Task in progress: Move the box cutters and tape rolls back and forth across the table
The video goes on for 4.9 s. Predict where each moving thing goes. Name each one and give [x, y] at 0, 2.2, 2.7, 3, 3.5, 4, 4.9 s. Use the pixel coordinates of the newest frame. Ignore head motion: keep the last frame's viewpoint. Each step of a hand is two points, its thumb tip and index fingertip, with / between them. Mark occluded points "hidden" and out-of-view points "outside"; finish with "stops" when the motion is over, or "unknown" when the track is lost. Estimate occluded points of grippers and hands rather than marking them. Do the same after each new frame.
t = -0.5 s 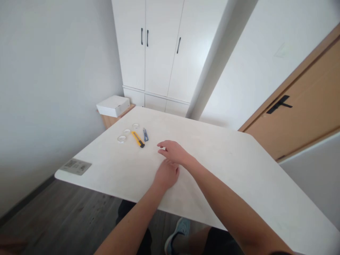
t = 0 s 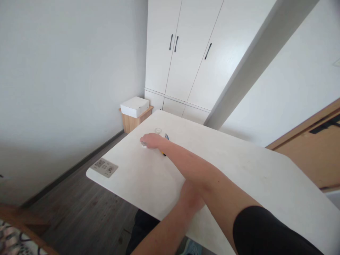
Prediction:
clear tape roll: [144, 144] [156, 129] [156, 129] [156, 129] [206, 149] [220, 177] [216, 178]
clear tape roll: hidden [155, 130] [156, 130] [155, 130] [206, 151] [221, 179] [216, 180]
clear tape roll: [158, 130] [156, 132] [156, 132] [156, 132] [205, 152] [220, 181] [216, 182]
right hand: [147, 147]/[141, 143] [159, 134]/[154, 129] [158, 134]/[154, 130] [158, 134]/[154, 130] [205, 155]/[201, 148] [222, 184]/[215, 174] [218, 185]/[211, 174]

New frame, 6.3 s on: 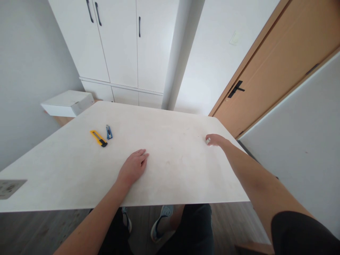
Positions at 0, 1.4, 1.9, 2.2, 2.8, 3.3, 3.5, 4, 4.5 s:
yellow box cutter: [99, 138] [99, 138] [97, 136] [95, 141] [217, 155] stops
right hand: [209, 145]/[206, 140] [182, 157]/[181, 153] [93, 140]/[100, 139] [102, 144]/[104, 141] [225, 158]/[218, 154] [220, 155]/[215, 152] [221, 155]/[216, 150] [139, 136]/[140, 139] [110, 133]/[113, 133]

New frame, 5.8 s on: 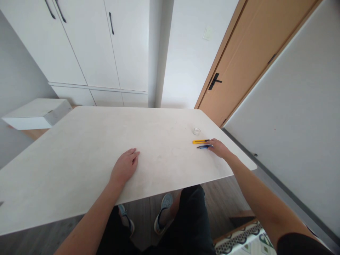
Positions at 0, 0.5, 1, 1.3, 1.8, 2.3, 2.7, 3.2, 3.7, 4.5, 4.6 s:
yellow box cutter: [201, 142] [201, 142] [201, 142] [201, 142] [201, 142] [201, 142] [201, 142] [201, 142] [202, 144] [204, 126] [200, 126]
blue box cutter: [205, 147] [206, 146] [206, 146] [206, 146] [206, 146] [206, 146] [206, 146] [206, 146] [203, 146] [206, 138] [205, 137]
right hand: [209, 147]/[204, 144] [163, 156]/[164, 146] [159, 158]/[162, 147] unknown

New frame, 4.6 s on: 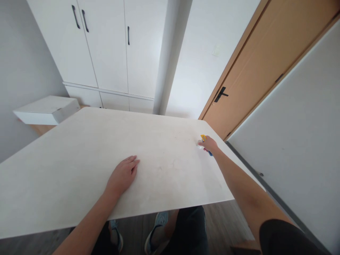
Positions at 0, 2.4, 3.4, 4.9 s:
yellow box cutter: [204, 139] [90, 133] [97, 139] [97, 139]
blue box cutter: [209, 152] [90, 143] [81, 146] [81, 146]
right hand: [198, 144]/[203, 141] [82, 136]/[92, 131] [177, 158]/[177, 153] unknown

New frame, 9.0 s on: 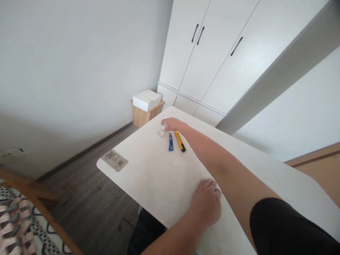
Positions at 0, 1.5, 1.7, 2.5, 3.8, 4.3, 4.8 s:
clear tape roll: [161, 134] [159, 136] [167, 138] [245, 199] [316, 219] [320, 226] [321, 225]
clear tape roll: [164, 127] [159, 135] [168, 137] [245, 196] [316, 216] [320, 224] [323, 223]
clear tape roll: [164, 125] [159, 133] [168, 135] [245, 194] [319, 215] [322, 222] [323, 221]
right hand: [166, 130]/[162, 125] [162, 138]/[156, 134] [172, 141]/[166, 134] [251, 206]/[241, 194] [320, 226]/[307, 212] [321, 233]/[312, 219] [321, 235]/[316, 215]

